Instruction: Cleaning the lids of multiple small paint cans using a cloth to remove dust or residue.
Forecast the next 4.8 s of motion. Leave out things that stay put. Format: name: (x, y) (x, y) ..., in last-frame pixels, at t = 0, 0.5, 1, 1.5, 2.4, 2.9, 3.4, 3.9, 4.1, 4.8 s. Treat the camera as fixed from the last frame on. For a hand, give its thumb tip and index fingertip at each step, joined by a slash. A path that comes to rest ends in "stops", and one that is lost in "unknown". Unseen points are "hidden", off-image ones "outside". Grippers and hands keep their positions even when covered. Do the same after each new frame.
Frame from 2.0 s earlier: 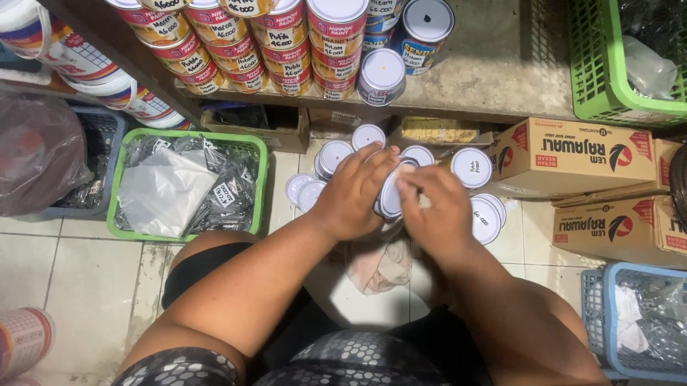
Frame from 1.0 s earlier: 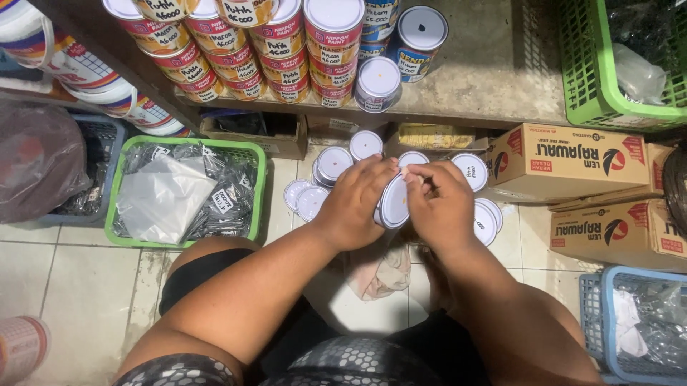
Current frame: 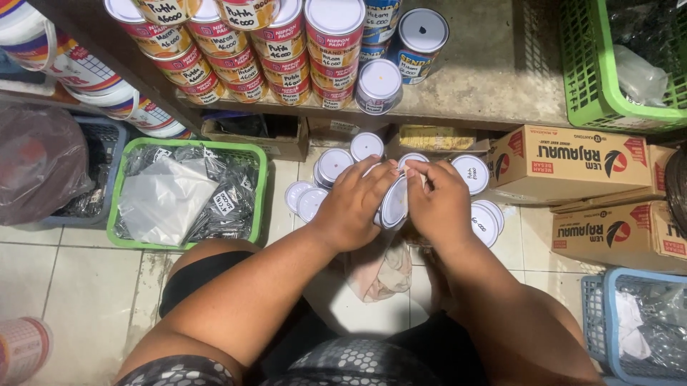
thin translucent beige strip: (407, 176) (405, 178) (404, 180) (410, 188) (409, 193) (405, 191) (397, 177) hidden hidden hidden
right hand: (412, 171)/(409, 162) (405, 180)/(398, 168) (405, 182)/(400, 170) (408, 185)/(404, 171) (417, 177)/(413, 168) (413, 175)/(411, 165) (405, 181)/(404, 170) (412, 179)/(406, 171) (408, 183)/(405, 174) (406, 187)/(398, 181)

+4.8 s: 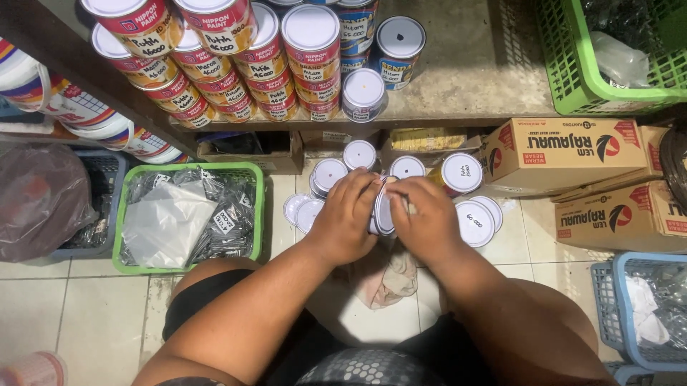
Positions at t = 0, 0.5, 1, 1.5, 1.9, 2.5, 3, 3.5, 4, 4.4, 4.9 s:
small paint can with white lid and yellow dot: (381, 208) (381, 209) (382, 205) (382, 204) (380, 209) (380, 208) (376, 202) (372, 208) (360, 225) (346, 229) (341, 233)
thin translucent beige strip: hidden (387, 192) (392, 207) (400, 200) (391, 206) (386, 187) (375, 201) (390, 190) (360, 192) (345, 196) (355, 195)
left hand: (368, 220)/(379, 184) (364, 219)/(380, 187) (367, 217)/(381, 187) (364, 214)/(378, 183) (365, 220)/(381, 186) (367, 218)/(380, 186) (364, 217)/(369, 180) (360, 218)/(363, 182) (361, 235)/(360, 194) (349, 238)/(342, 197) (338, 245)/(334, 209)
right hand: (395, 192)/(386, 186) (393, 202)/(386, 205) (399, 202)/(400, 199) (406, 190)/(402, 182) (394, 192)/(387, 186) (392, 195)/(384, 189) (381, 204)/(372, 198) (396, 190)/(398, 183) (367, 197)/(362, 194) (360, 212)/(344, 209) (353, 204)/(346, 194)

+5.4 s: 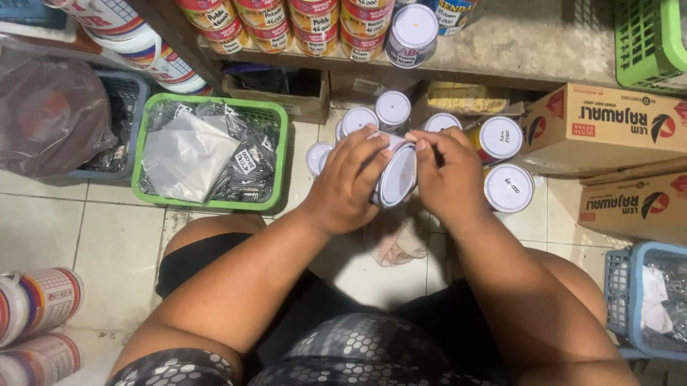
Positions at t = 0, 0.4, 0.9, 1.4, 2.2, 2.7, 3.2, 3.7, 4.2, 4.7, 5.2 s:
small paint can with white lid and yellow dot: (393, 173) (394, 174) (395, 165) (385, 149) (383, 152) (392, 164) (393, 164) (399, 177) (397, 181) (394, 189) (396, 172)
thin translucent beige strip: (409, 138) (415, 148) (422, 154) (408, 184) (389, 175) (390, 166) (388, 171) (419, 159) (412, 149) (400, 155) (418, 152)
left hand: (374, 179)/(390, 152) (385, 174)/(406, 167) (383, 170)/(396, 158) (381, 158)/(368, 127) (381, 183)/(370, 121) (371, 188)/(387, 141) (371, 191)/(382, 137) (392, 184)/(394, 145) (390, 185)/(398, 152) (390, 186)/(395, 156) (393, 180)/(386, 146)
right hand: (425, 141)/(414, 131) (432, 154)/(419, 141) (436, 149)/(426, 136) (416, 165)/(407, 163) (395, 184)/(388, 171) (395, 174)/(394, 167) (388, 179)/(387, 176) (434, 140)/(425, 139) (423, 146)/(415, 140) (410, 157)/(401, 152) (428, 157)/(427, 158)

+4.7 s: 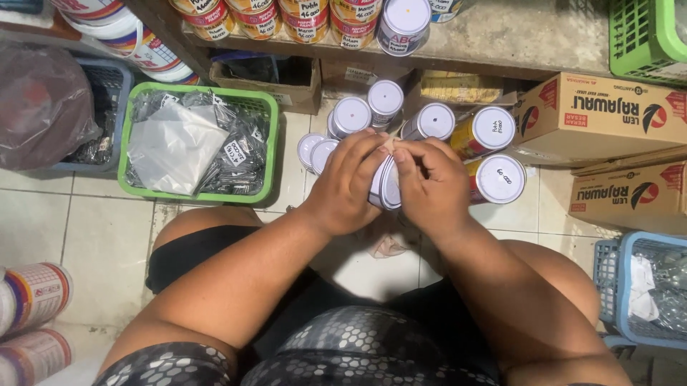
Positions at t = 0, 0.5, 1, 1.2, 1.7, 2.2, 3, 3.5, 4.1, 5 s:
small paint can with white lid and yellow dot: (385, 180) (387, 163) stops
thin translucent beige strip: (391, 145) (410, 143) (400, 149) hidden hidden hidden hidden hidden hidden hidden
left hand: (381, 177)/(386, 147) (384, 171)/(377, 135) (380, 178)/(380, 134) (379, 175)/(375, 130) (375, 177)/(377, 131) (373, 179)/(379, 133) (367, 183)/(376, 132) (368, 184)/(380, 134) (366, 183)/(378, 135) (369, 191)/(378, 134)
right hand: (401, 147)/(392, 142) (420, 147)/(419, 148) (404, 147)/(400, 145) (381, 177)/(379, 174) (383, 172)/(381, 168) (397, 158)/(391, 149) (385, 164)/(379, 160) (392, 162)/(387, 156) (389, 162)/(382, 156) (383, 170)/(376, 165)

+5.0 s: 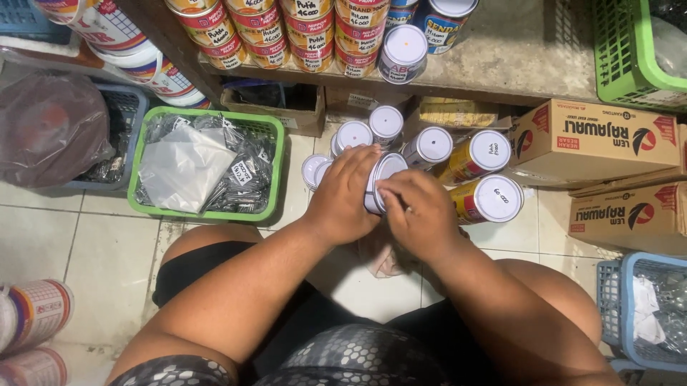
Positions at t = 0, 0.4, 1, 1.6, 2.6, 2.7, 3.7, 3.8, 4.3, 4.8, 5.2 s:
small paint can with white lid and yellow dot: (384, 181) (385, 182) (385, 175) (392, 186) (395, 179) (390, 171) (393, 178) (391, 177) (381, 178) (383, 185) (371, 165)
thin translucent beige strip: hidden hidden hidden (401, 156) (416, 160) (413, 169) hidden hidden hidden hidden (396, 152)
left hand: (371, 209)/(378, 155) (373, 204)/(380, 153) (374, 194)/(375, 146) (376, 204)/(394, 153) (377, 188)/(394, 150) (377, 178)/(383, 148) (384, 203)/(391, 152) (379, 203)/(387, 149) (376, 206)/(373, 145) (382, 210)/(377, 152) (379, 200)/(353, 138)
right hand: (384, 188)/(376, 184) (393, 175)/(387, 172) (389, 189)/(381, 184) (411, 159)/(404, 153) (424, 156)/(433, 159) (422, 163)/(435, 162) (379, 193)/(373, 183) (378, 187)/(375, 178) (390, 174)/(388, 172) (404, 162)/(398, 160) (389, 180)/(388, 180)

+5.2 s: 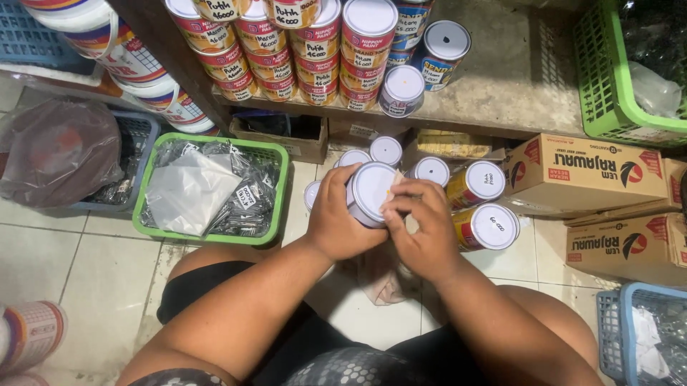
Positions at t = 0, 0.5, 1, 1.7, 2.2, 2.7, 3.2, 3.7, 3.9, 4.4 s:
small paint can with white lid and yellow dot: (371, 194) (362, 180) (367, 188) (378, 193) (374, 187) (375, 189) (373, 185) (380, 192) (374, 184) (385, 201)
left hand: (379, 227)/(355, 168) (372, 212)/(336, 159) (383, 223)/(348, 165) (375, 229)/(360, 166) (380, 221)/(351, 163) (384, 222)/(353, 163) (386, 217)/(346, 162) (384, 227)/(359, 165) (384, 214)/(348, 161) (391, 240)/(369, 172)
right hand: (388, 208)/(387, 208) (371, 228)/(376, 194) (376, 226)/(369, 195) (397, 212)/(382, 203) (387, 209)/(395, 171) (389, 203)/(401, 167) (383, 215)/(401, 172) (391, 200)/(405, 164) (381, 213)/(402, 170) (397, 198)/(399, 165)

